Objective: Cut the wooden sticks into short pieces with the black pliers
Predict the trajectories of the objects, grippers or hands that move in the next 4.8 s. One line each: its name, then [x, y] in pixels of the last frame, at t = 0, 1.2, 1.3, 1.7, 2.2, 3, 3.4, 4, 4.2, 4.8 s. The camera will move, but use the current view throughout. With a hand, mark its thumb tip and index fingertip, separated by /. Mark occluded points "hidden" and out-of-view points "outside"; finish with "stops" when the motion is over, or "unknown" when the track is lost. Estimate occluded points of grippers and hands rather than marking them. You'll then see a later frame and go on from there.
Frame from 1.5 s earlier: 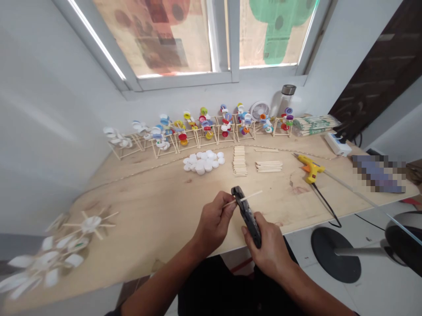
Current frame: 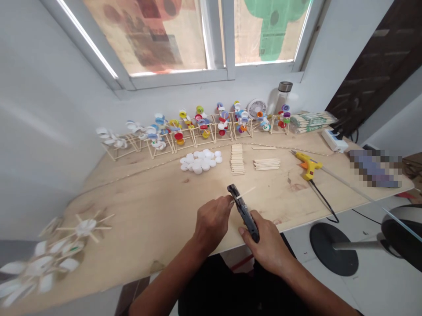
left hand: [232, 206]/[234, 202] [233, 204]/[236, 206] [232, 204]/[235, 202] [233, 206]/[236, 208] [233, 203]/[235, 206] [234, 203]/[236, 207] [234, 205]/[237, 208] [233, 205]/[236, 200] [235, 205]/[239, 200] [237, 200]/[239, 208]

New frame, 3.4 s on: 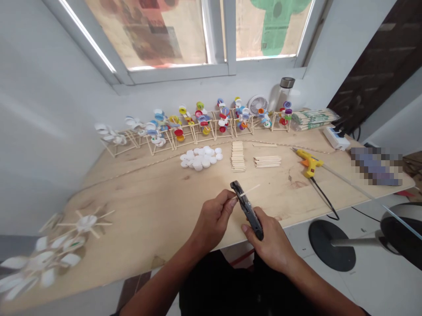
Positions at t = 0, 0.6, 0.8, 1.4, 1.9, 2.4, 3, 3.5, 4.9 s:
black pliers: [247, 209] [247, 206] [248, 207] [248, 208] [246, 203] [243, 203] [244, 200] [244, 199] [245, 205]
thin wooden stick: [243, 194] [243, 192] [243, 192] [242, 193] [240, 189] [238, 189] stops
left hand: [235, 202]/[238, 205] [234, 202]/[236, 197] [236, 202]/[240, 197] [239, 196]/[240, 205] [234, 198]/[238, 195] [234, 192]/[235, 200] [234, 193]/[236, 197] [233, 193]/[235, 191] [230, 194]/[234, 193]
right hand: [246, 227]/[250, 225] [246, 224]/[249, 225] [245, 225]/[247, 224] [249, 223]/[251, 221] [243, 221]/[246, 222] [243, 220]/[245, 220] [243, 217]/[244, 220] stops

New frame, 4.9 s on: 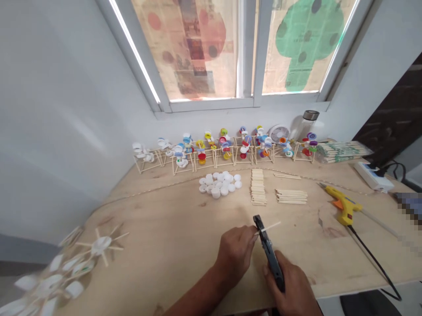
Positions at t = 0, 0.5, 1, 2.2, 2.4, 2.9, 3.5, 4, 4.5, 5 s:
black pliers: [269, 252] [266, 249] [263, 246] [308, 268] [310, 270] [310, 271] [311, 273] [308, 273] [307, 275] [308, 277]
thin wooden stick: [263, 230] [259, 228] [249, 227] hidden hidden hidden hidden hidden hidden hidden
left hand: [255, 238]/[259, 236] [251, 233]/[252, 237] [246, 232]/[251, 230] [264, 213]/[262, 214] [264, 202]/[261, 203] [261, 207]/[259, 207] [263, 209]/[261, 211] [261, 213]/[260, 215] [264, 214]/[261, 216] [257, 208]/[258, 208]

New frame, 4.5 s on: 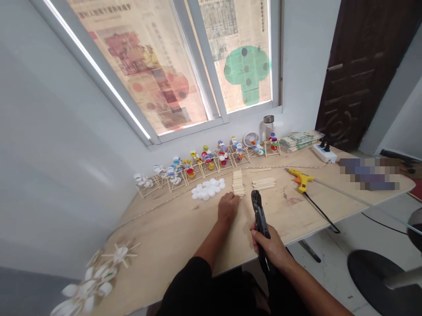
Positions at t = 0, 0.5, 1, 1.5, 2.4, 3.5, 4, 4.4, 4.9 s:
left hand: [240, 200]/[239, 202] [233, 197]/[235, 197] [230, 194]/[232, 195] [247, 195]/[249, 196] [240, 199]/[241, 200] [241, 189]/[242, 190] [242, 189]/[243, 190] [249, 190]/[250, 191] [257, 187]/[259, 190]

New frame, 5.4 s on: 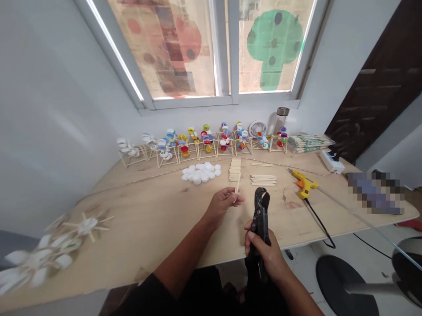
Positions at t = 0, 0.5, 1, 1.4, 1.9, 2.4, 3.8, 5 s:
black pliers: [260, 228] [259, 215] [259, 217] [255, 211] [255, 217] [266, 218] [270, 219] [245, 248]
thin wooden stick: [237, 190] [230, 202] [233, 214] [235, 227] [239, 236] [247, 231] [248, 230] [232, 226]
left hand: [238, 195]/[240, 194] [232, 213]/[231, 214] [233, 219]/[232, 225] [239, 239]/[238, 245] [242, 252]/[238, 257] [245, 243]/[244, 250] [247, 240]/[246, 246] [224, 237]/[221, 246]
right hand: [249, 231]/[246, 228] [245, 223]/[244, 218] [246, 221]/[246, 216] [241, 223]/[242, 215] [240, 232]/[241, 222] [247, 229]/[250, 220] [251, 227]/[255, 218] [236, 271]/[234, 258]

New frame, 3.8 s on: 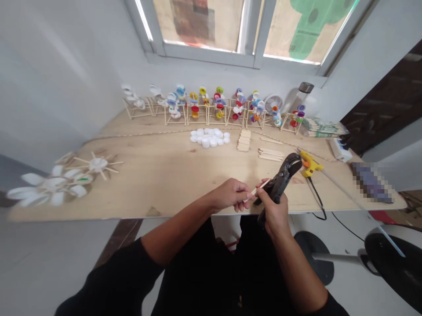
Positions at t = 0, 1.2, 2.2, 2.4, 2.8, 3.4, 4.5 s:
black pliers: [280, 184] [252, 204] [249, 202] [249, 202] [249, 201] [250, 200] [248, 185]
thin wooden stick: [256, 190] [246, 182] [245, 182] [245, 182] [245, 181] [247, 180] [249, 166]
left hand: [256, 197]/[252, 203] [238, 189]/[233, 197] [235, 188]/[233, 195] [236, 187]/[233, 195] [238, 186]/[234, 192] [238, 183]/[237, 191] [236, 171]/[239, 170]
right hand: [260, 188]/[264, 183] [242, 219]/[240, 211] [240, 214]/[241, 218] [240, 214]/[242, 218] [240, 212]/[241, 216] [241, 211]/[242, 214] [239, 192]/[241, 198]

